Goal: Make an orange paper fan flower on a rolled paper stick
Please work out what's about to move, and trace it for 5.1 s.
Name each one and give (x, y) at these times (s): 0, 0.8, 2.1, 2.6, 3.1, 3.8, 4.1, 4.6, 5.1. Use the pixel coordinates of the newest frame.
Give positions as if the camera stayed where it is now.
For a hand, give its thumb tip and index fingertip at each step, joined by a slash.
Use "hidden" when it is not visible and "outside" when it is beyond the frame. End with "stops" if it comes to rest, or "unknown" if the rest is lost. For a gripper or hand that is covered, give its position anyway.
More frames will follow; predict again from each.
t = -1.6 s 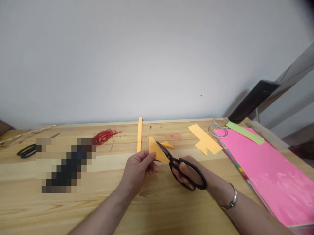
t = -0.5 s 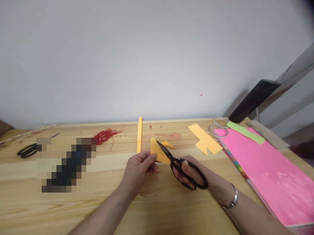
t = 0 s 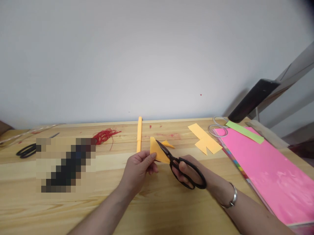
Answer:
black-handled scissors: (180, 166) (180, 166) (181, 166) (180, 167) (181, 166) (181, 166) (181, 166) (182, 164) (192, 144)
small orange paper piece: (201, 147) (201, 147) (201, 147) (201, 147) (201, 147) (201, 147) (201, 147) (201, 147) (186, 155)
right hand: (179, 163)/(180, 178) (180, 162)/(180, 177) (180, 163)/(179, 177) (182, 162)/(180, 178) (184, 161)/(178, 178) (180, 161)/(180, 177) (180, 161)/(181, 177) (182, 158)/(182, 174) (190, 144)/(197, 151)

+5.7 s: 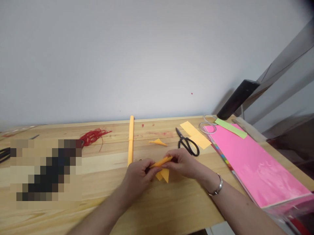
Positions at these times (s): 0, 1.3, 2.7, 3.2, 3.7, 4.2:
folded orange paper triangle: (164, 174) (150, 142) stops
small orange paper piece: (161, 162) (162, 155) (154, 152) (158, 153) stops
left hand: (160, 166)/(156, 173) (157, 161)/(156, 153) (152, 154)/(148, 145) (156, 159)/(156, 155) (156, 161)/(156, 162) (158, 162)/(157, 163)
right hand: (162, 167)/(163, 165) (163, 153)/(165, 152) (163, 154)/(162, 155) (164, 156)/(165, 155) (162, 159)/(167, 161) (163, 159)/(167, 159)

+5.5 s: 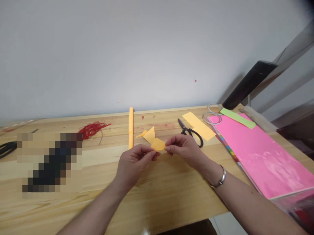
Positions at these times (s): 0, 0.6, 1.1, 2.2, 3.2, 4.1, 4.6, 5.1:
left hand: (155, 152)/(155, 153) (157, 153)/(153, 155) (160, 154)/(153, 139) (159, 153)/(151, 138) (160, 155)/(152, 139) (157, 151)/(154, 154) (155, 150)/(151, 143) (159, 154)/(156, 146)
right hand: (164, 149)/(167, 146) (163, 149)/(166, 146) (162, 153)/(163, 143) (161, 151)/(165, 154) (163, 147)/(170, 151) (163, 147)/(169, 151) (164, 146)/(170, 150) (162, 151)/(169, 154)

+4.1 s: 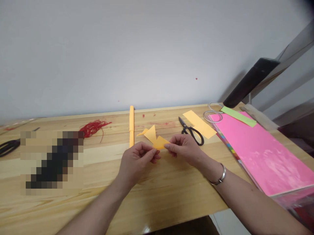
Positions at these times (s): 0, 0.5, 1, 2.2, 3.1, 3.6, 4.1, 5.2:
small orange paper piece: (160, 143) (160, 143) (159, 148) (158, 150) (163, 140) (156, 147) stops
left hand: (158, 149)/(155, 152) (156, 147)/(152, 141) (160, 152)/(157, 144) (161, 154)/(163, 160) (150, 144)/(153, 146) (159, 150)/(160, 156) (160, 153)/(161, 153) (158, 152)/(159, 155)
right hand: (164, 145)/(170, 149) (164, 144)/(170, 148) (162, 149)/(170, 152) (161, 153)/(167, 156) (168, 142)/(172, 147) (161, 151)/(163, 147) (163, 151)/(163, 150) (164, 149)/(160, 149)

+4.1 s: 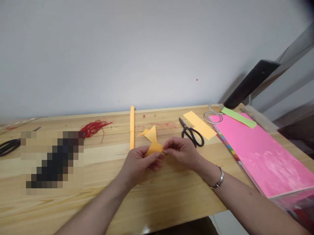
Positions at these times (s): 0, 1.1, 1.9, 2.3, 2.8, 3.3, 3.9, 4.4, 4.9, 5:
small orange paper piece: (155, 149) (156, 148) (158, 146) (159, 146) (159, 146) (159, 148) (160, 148) (161, 149) stops
left hand: (160, 153)/(162, 153) (159, 153)/(160, 155) (157, 150)/(156, 146) (155, 151)/(155, 145) (155, 152)/(157, 147) (154, 152)/(158, 147) (154, 151)/(158, 148) (153, 151)/(157, 151) (156, 152)/(161, 149) (157, 153)/(163, 150)
right hand: (164, 151)/(163, 151) (164, 150)/(161, 149) (165, 148)/(163, 146) (166, 147)/(163, 146) (167, 146)/(165, 147) (167, 145)/(165, 147) (168, 145)/(166, 148) (167, 146)/(166, 148) (167, 148)/(165, 152) (167, 149)/(164, 153)

